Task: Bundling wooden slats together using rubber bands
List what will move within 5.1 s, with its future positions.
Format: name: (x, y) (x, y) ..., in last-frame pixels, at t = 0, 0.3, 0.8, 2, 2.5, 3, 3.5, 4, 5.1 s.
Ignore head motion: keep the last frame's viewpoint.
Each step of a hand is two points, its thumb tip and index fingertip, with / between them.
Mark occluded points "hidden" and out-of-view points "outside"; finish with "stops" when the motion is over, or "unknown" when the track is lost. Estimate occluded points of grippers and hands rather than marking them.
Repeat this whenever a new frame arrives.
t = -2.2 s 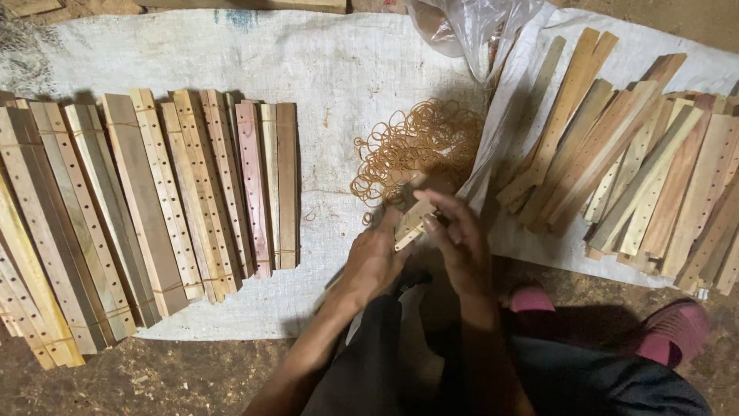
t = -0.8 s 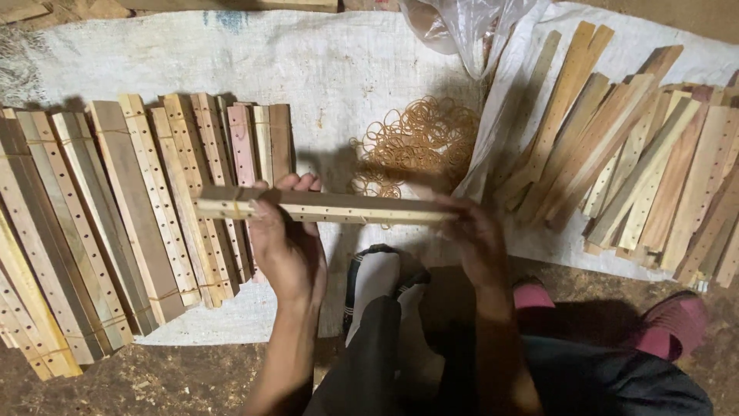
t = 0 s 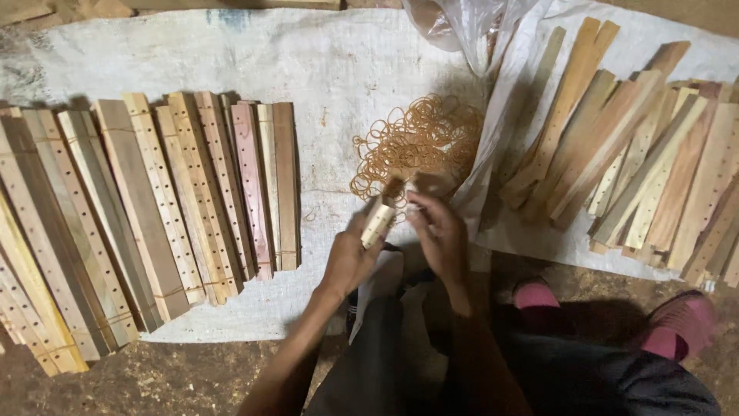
bundle of drilled wooden slats: (372, 231) (358, 226) (362, 228) (371, 225) (354, 213) (373, 246) (378, 239) (381, 238) (383, 229)
orange rubber band: hidden (396, 191) (395, 194) (389, 215) (382, 203) (394, 225) (384, 232) hidden hidden
left hand: (383, 239)/(377, 216) (371, 229)/(361, 205) (375, 226)/(363, 207) (383, 231)/(372, 214) (385, 208)/(382, 211) (393, 248)/(381, 230) (395, 247)/(387, 232) (388, 260)/(377, 240) (385, 260)/(381, 230)
right hand: (412, 211)/(410, 192) (397, 197)/(399, 188) (398, 197)/(402, 193) (387, 241)/(394, 244) (430, 223)/(419, 195) (375, 237)/(387, 194) (374, 233)/(375, 215) (395, 246)/(393, 218) (401, 212)/(399, 201)

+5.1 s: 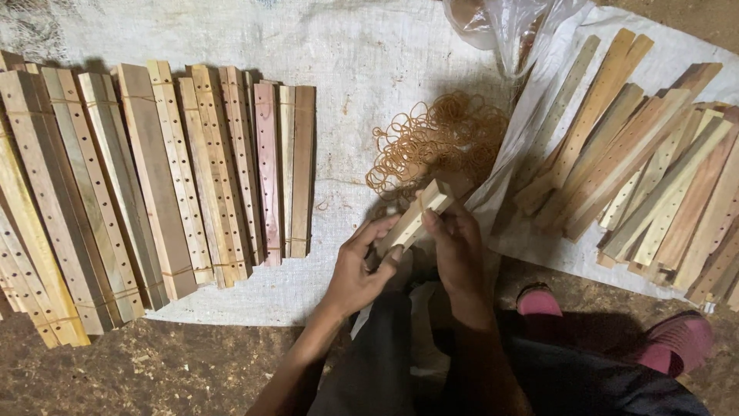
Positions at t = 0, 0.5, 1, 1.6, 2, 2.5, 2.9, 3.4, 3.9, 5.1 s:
bundle of drilled wooden slats: (410, 223) (350, 195) (267, 163) (286, 168) stops
bundle of pale wooden slats: (598, 144) (598, 144) (598, 144) (598, 144) (598, 144) (598, 144) (563, 145) (548, 157) (518, 161) (533, 152)
left hand: (402, 254)/(399, 224) (352, 247)/(347, 227) (290, 241)/(283, 192) (297, 224)/(300, 205) (386, 216)/(388, 194) (522, 241)/(523, 232) (535, 216)/(523, 196) (527, 212)/(513, 209) (520, 198)/(504, 197) (517, 204)/(507, 205)
right hand: (425, 207)/(422, 195) (345, 221)/(363, 187) (287, 187)/(292, 163) (291, 208)/(289, 184) (396, 203)/(392, 190) (545, 228)/(546, 217) (515, 219)/(527, 196) (486, 212)/(493, 203) (494, 220)/(501, 201) (518, 206)/(542, 199)

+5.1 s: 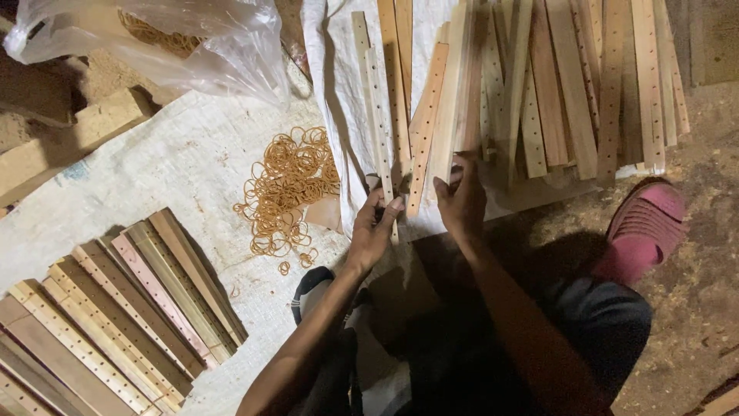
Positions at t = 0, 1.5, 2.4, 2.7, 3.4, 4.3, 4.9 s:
bundle of pale wooden slats: (382, 144) (322, 169) (353, 198) (268, 209) (263, 228) (311, 237) (316, 239)
orange rubber band: hidden hidden hidden hidden (315, 192) (319, 209) (316, 221)
left hand: (398, 198)/(400, 199) (302, 154)/(315, 136) (337, 199)/(343, 175) (289, 215)/(281, 200) (282, 222)/(281, 232) (323, 237)/(316, 230) (327, 243)/(321, 232)
right hand: (436, 181)/(454, 162) (370, 248)/(375, 224) (373, 276)/(375, 245) (359, 222)/(355, 210) (312, 191)/(310, 189) (326, 199)/(325, 198) (329, 236)/(329, 234)

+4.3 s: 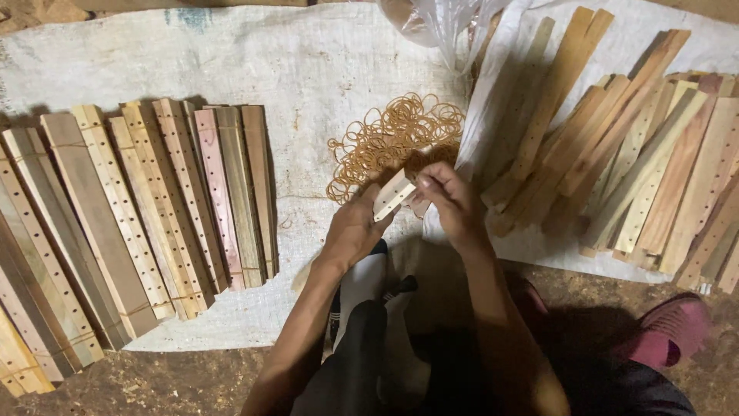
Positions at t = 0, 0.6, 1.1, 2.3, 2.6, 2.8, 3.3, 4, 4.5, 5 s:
bundle of pale wooden slats: (381, 208) (386, 212) (373, 184) (317, 179) (360, 195) (364, 210) (365, 204) (354, 205) (363, 203) (384, 214)
orange rubber band: (409, 185) (410, 195) (398, 190) (240, 143) (273, 193) (285, 224) hidden hidden hidden hidden
orange rubber band: hidden hidden hidden hidden hidden hidden hidden (385, 161) (386, 162) (403, 219)
left hand: (396, 213)/(387, 203) (396, 220)/(391, 207) (398, 183)/(391, 186) (282, 136)/(292, 144) (293, 162)/(317, 172) (376, 246)/(373, 259) (383, 211)/(373, 192) (373, 201)/(362, 190) (377, 209)/(367, 192) (401, 237)/(397, 219)
right hand: (423, 178)/(418, 177) (418, 214)/(418, 213) (449, 215)/(429, 203) (394, 232)/(401, 202) (437, 199)/(449, 174) (434, 199)/(444, 172) (400, 177)/(398, 162) (386, 161)/(389, 154) (390, 162)/(391, 155) (417, 237)/(416, 237)

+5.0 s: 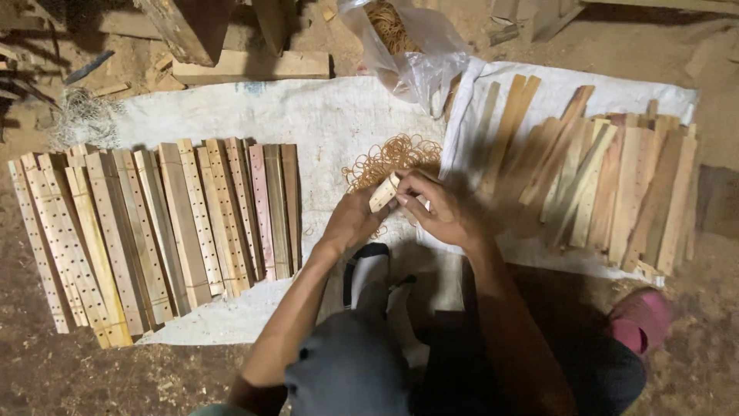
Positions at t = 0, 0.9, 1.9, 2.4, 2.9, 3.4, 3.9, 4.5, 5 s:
bundle of pale wooden slats: (382, 196) (392, 209) (416, 230) (400, 256) (370, 253) (274, 212) (237, 198) (251, 210) (251, 210)
orange rubber band: (393, 187) (411, 212) hidden hidden hidden hidden hidden hidden hidden
left hand: (394, 210)/(391, 202) (399, 222)/(396, 196) (412, 244)/(408, 221) (381, 278)/(380, 261) (367, 269)/(365, 256) (294, 251)/(279, 239) (254, 247)/(247, 218) (276, 234)/(279, 213) (465, 199)/(459, 185)
right hand: (402, 200)/(401, 199) (439, 232)/(445, 200) (421, 229)/(425, 217) (430, 218)/(451, 190) (403, 196)/(411, 176) (282, 223)/(293, 203) (253, 201)/(266, 184) (283, 212)/(283, 197) (459, 216)/(466, 206)

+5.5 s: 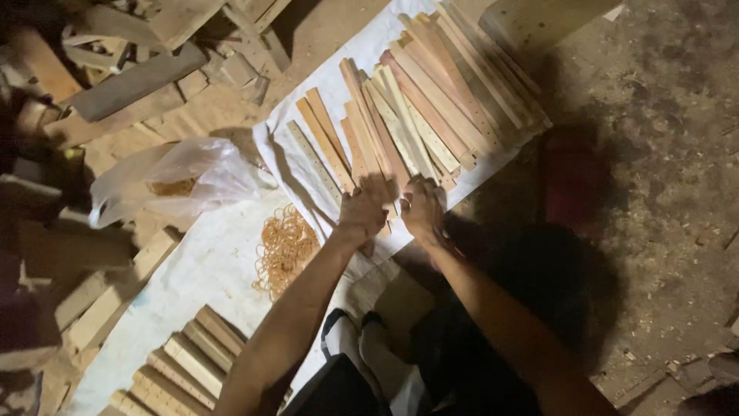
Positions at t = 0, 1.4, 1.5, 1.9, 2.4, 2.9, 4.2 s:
pair of tan and cream wooden slats: (387, 185) (377, 227) (377, 210) (369, 200) (363, 174) (334, 176) (264, 285)
left hand: (384, 215)/(372, 196) (389, 194)/(395, 202) (389, 195)/(386, 194) (382, 176)/(375, 179) (350, 153)/(359, 169) (338, 158)/(327, 165) (206, 256)/(178, 241)
right hand: (402, 199)/(406, 190) (412, 179)/(406, 168) (412, 173)/(407, 158) (422, 181)/(428, 150) (385, 201)/(386, 188) (357, 225)/(357, 203) (315, 319)/(315, 300)

